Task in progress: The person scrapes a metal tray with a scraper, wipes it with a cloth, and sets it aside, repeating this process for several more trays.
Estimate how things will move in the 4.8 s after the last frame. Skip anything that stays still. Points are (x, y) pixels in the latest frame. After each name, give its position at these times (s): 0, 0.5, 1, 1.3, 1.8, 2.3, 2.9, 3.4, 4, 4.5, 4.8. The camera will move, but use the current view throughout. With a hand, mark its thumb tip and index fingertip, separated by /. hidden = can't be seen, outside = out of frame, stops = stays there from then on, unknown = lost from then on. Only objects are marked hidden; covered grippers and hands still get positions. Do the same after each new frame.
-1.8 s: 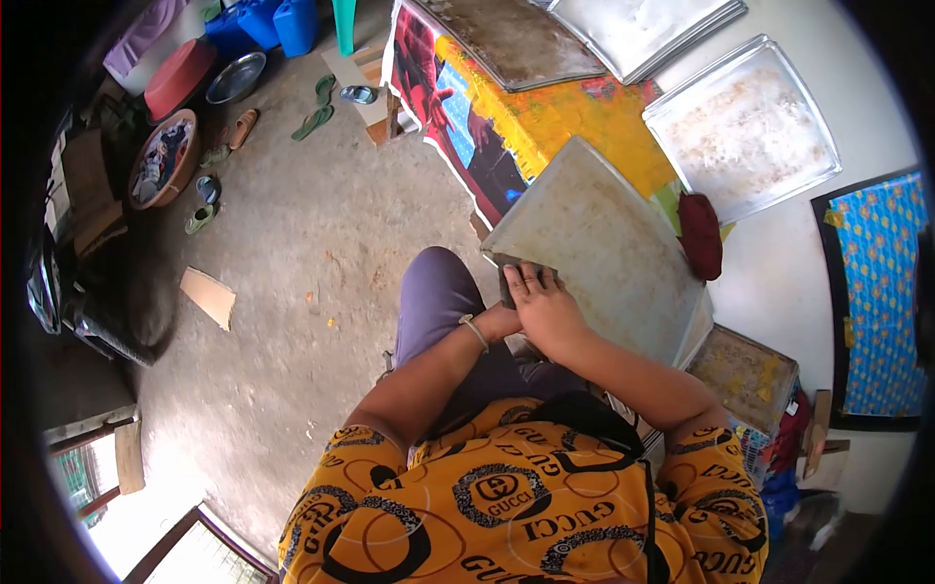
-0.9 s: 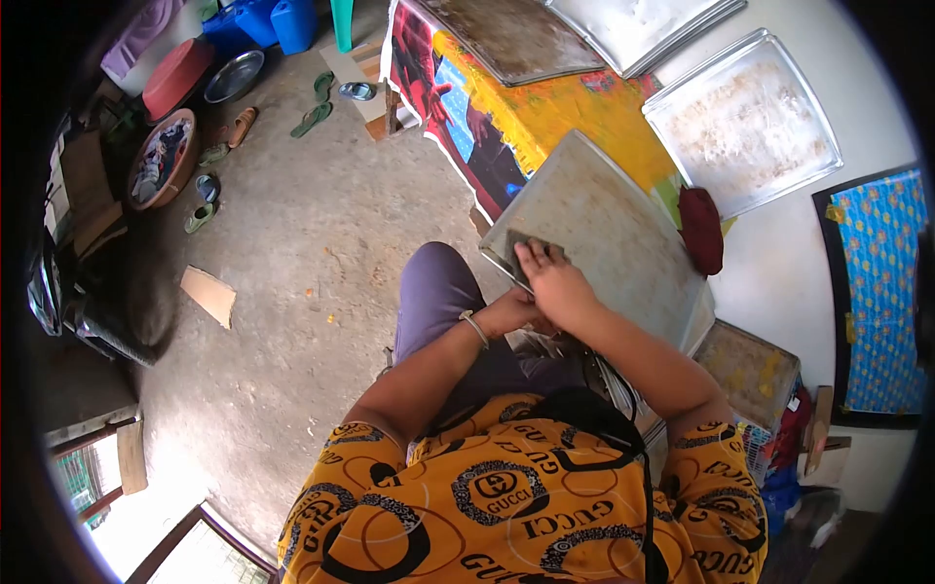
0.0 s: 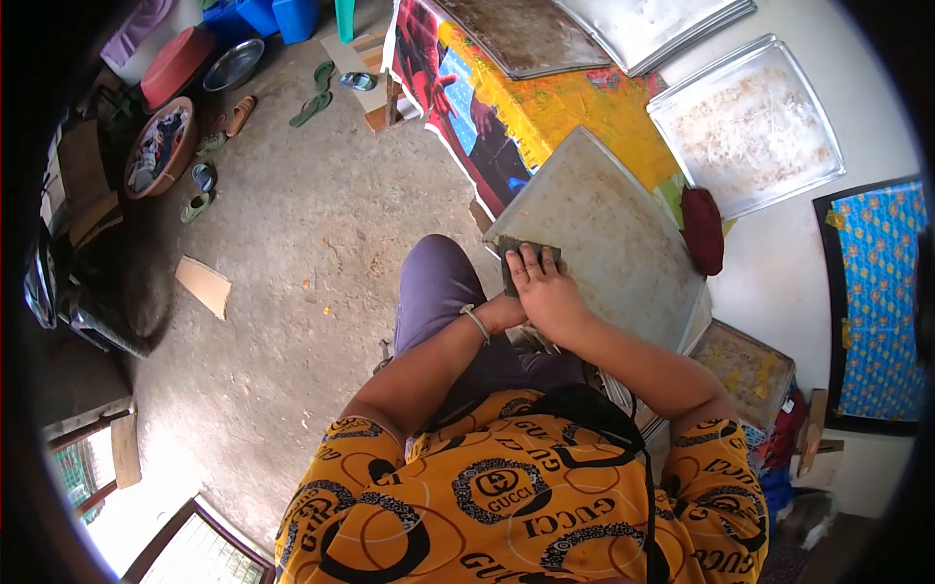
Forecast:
large rectangular metal baking tray: (605, 250) (606, 250) (606, 249) (609, 250) (605, 246) (613, 237) (609, 253) (613, 265) (625, 271) (604, 253) (615, 250)
dark square scraper: (524, 260) (533, 248) (540, 235) (549, 223) (541, 237) (632, 243) (696, 298) hidden hidden hidden hidden
left hand: (540, 322)/(546, 309) (548, 309)/(553, 305) (551, 304)/(559, 314) (555, 301)/(560, 308) (554, 301)/(559, 307) (556, 286)/(561, 287) (553, 282)/(557, 267) (558, 321)/(564, 310) (558, 327)/(567, 316) (537, 287)/(540, 291) (537, 294)/(544, 292)
right hand: (527, 287)/(517, 252) (533, 274)/(525, 237) (541, 258)/(535, 223) (546, 248)/(543, 216) (542, 255)/(536, 222) (633, 275)/(623, 239) (698, 306)/(694, 293) (705, 275)/(704, 272) (541, 161)/(535, 162) (678, 223)/(674, 222) (564, 220)/(564, 222)

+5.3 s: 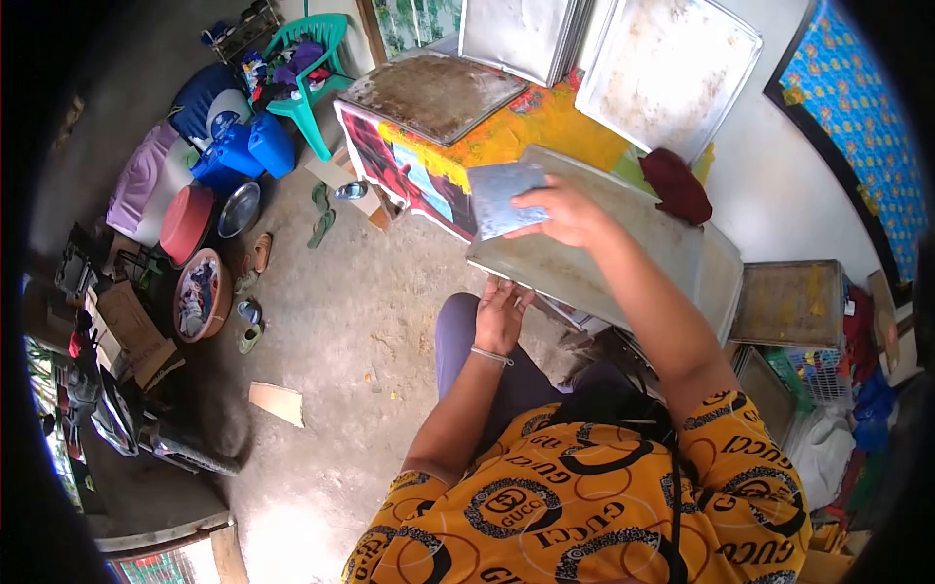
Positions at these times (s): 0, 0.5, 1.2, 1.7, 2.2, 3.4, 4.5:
dark square scraper: (505, 199) (491, 259) (376, 367) (366, 351) (379, 403) (429, 267) (454, 298)
maroon cloth: (675, 185) (675, 185) (665, 173) (544, 135) (354, 372) (489, 236) (479, 259)
left hand: (510, 283)/(505, 262) (477, 283)/(499, 275) (364, 376)/(374, 368) (369, 362)/(372, 352) (378, 400)/(379, 390) (484, 318)/(489, 315) (447, 314)/(460, 286)
right hand: (513, 199)/(500, 186) (515, 286)/(491, 265) (670, 188)/(690, 174) (560, 147)/(563, 129) (376, 360)/(352, 356) (471, 280)/(474, 239) (488, 273)/(505, 263)

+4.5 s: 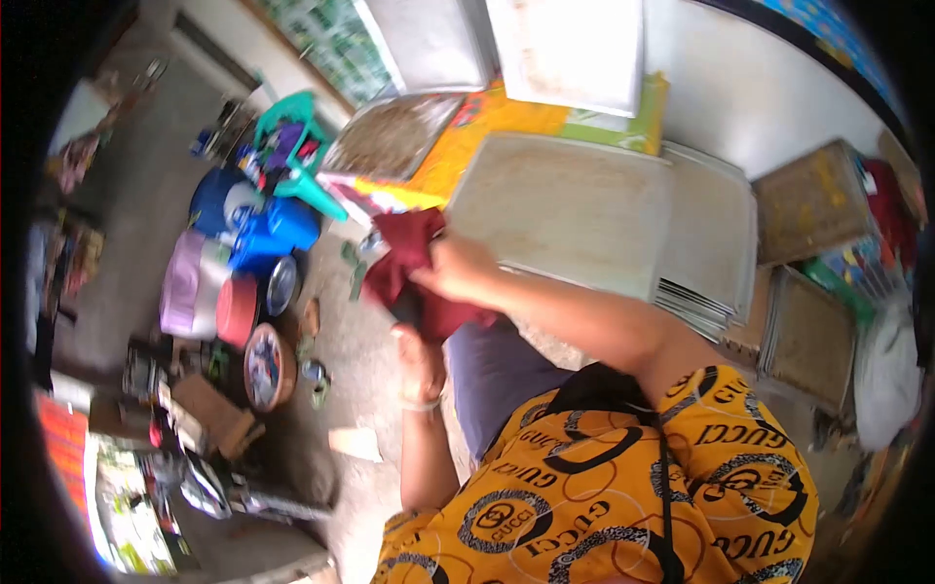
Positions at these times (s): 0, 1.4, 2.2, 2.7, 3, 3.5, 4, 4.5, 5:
dark square scraper: (406, 307) (449, 273) (619, 157) (640, 144) (625, 132) stops
maroon cloth: (409, 270) (565, 199) (582, 207) (582, 207) (582, 207) (576, 205) (579, 173) (490, 148) (442, 229)
left hand: (397, 320)/(415, 296) (397, 266)/(462, 245) (513, 249)/(520, 246) (493, 264)/(489, 290) (509, 278)/(509, 287) (627, 224)/(584, 169) (613, 193)/(605, 157) (521, 147)/(503, 127) (460, 239)/(448, 213)
right hand: (415, 279)/(436, 266) (576, 224)/(585, 193) (635, 150)/(638, 155) (650, 137)/(651, 141) (630, 135)/(627, 143) (623, 192)/(627, 172) stops

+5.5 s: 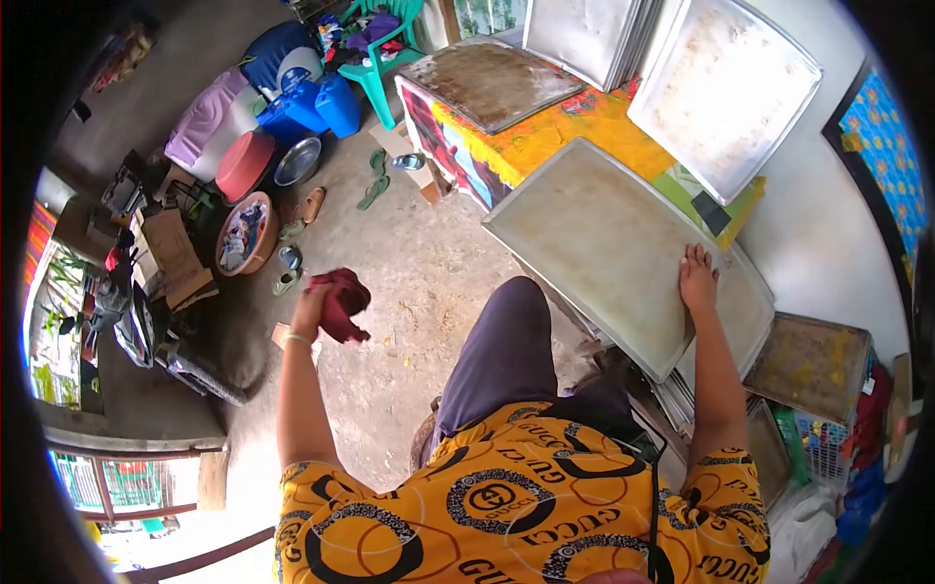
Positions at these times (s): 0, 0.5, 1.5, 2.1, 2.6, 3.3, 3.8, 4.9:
large rectangular metal baking tray: (602, 251) (602, 251) (602, 251) (602, 251) (606, 225) (625, 232) (626, 240) (626, 240)
maroon cloth: (342, 302) (302, 350) (563, 306) (656, 292) (665, 252) (596, 169) (647, 204) (689, 398)
left hand: (327, 285)/(333, 283) (284, 326)/(288, 323) (533, 261)/(541, 249) (465, 222)/(468, 226) (494, 214)/(499, 226) (504, 220)/(500, 229) (583, 204)/(558, 167) (588, 200)/(566, 172)
right hand: (682, 260)/(690, 245) (726, 260)/(736, 242) (594, 298)/(566, 289) (659, 315)/(678, 268) (632, 237)/(658, 214) (563, 147)/(575, 134) (619, 178)/(632, 166) (686, 387)/(694, 369)

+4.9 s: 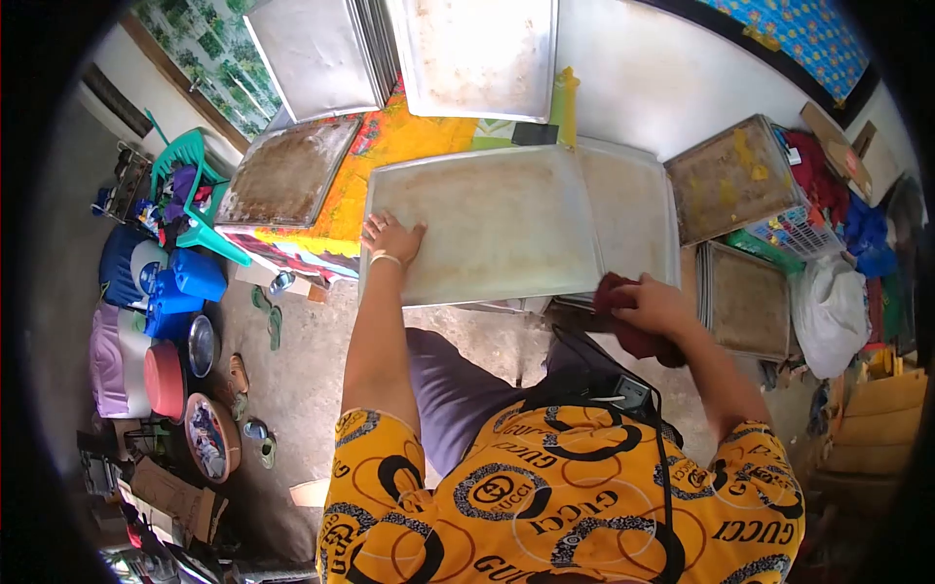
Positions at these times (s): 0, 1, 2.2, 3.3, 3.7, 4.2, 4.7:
large rectangular metal baking tray: (485, 223) (467, 225) (477, 228) (480, 231) (487, 230) (289, 153) (167, 318)
maroon cloth: (631, 315) (559, 218) (564, 292) (642, 304) (678, 349) (650, 229) (275, 254)
left hand: (420, 221)/(387, 211) (348, 298)/(361, 309) (363, 275)/(365, 299) (457, 372)/(437, 327) (447, 303)/(464, 268) (248, 298)/(263, 307) (274, 484)/(278, 435)
right hand: (620, 310)/(617, 288) (544, 229)/(562, 192) (583, 316)/(564, 301) (642, 292)/(643, 272) (689, 333)/(686, 320) (661, 216)/(659, 187) (300, 290)/(249, 225)

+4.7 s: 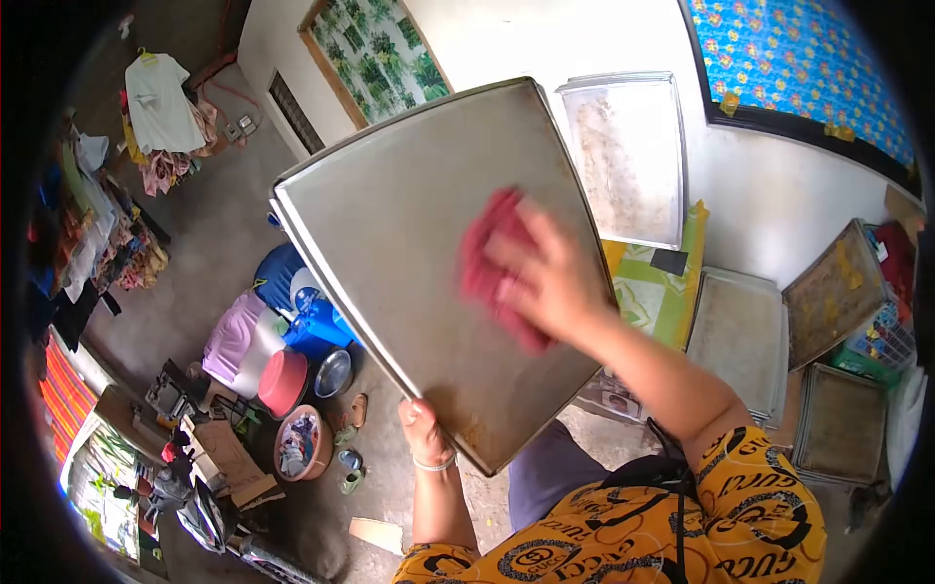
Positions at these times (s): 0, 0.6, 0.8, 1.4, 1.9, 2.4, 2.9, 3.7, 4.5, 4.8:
large rectangular metal baking tray: (438, 266) (476, 305) (495, 264) (507, 346) (515, 398) (436, 326) (412, 304) (468, 320) (499, 321) (566, 173)
maroon cloth: (500, 266) (561, 236) (458, 316) (540, 202) (456, 303) (601, 316) (521, 393) (475, 456) (646, 292) (646, 292)
left hand: (415, 410)/(435, 387) (376, 380)/(383, 351) (401, 394)/(407, 355) (336, 467)/(392, 396) (401, 467)/(370, 430) (326, 442)/(337, 422) (331, 415)/(339, 385) (382, 376)/(395, 362) (357, 361)/(381, 338) (409, 328)/(422, 328)
right hand: (504, 290)/(494, 246) (557, 232)/(576, 193) (477, 349)/(462, 326) (517, 187)/(533, 149) (421, 349)/(399, 316) (590, 303)/(603, 286) (536, 377)/(532, 343) (509, 481)/(487, 483) (562, 323)/(555, 319) (646, 204)/(661, 198)

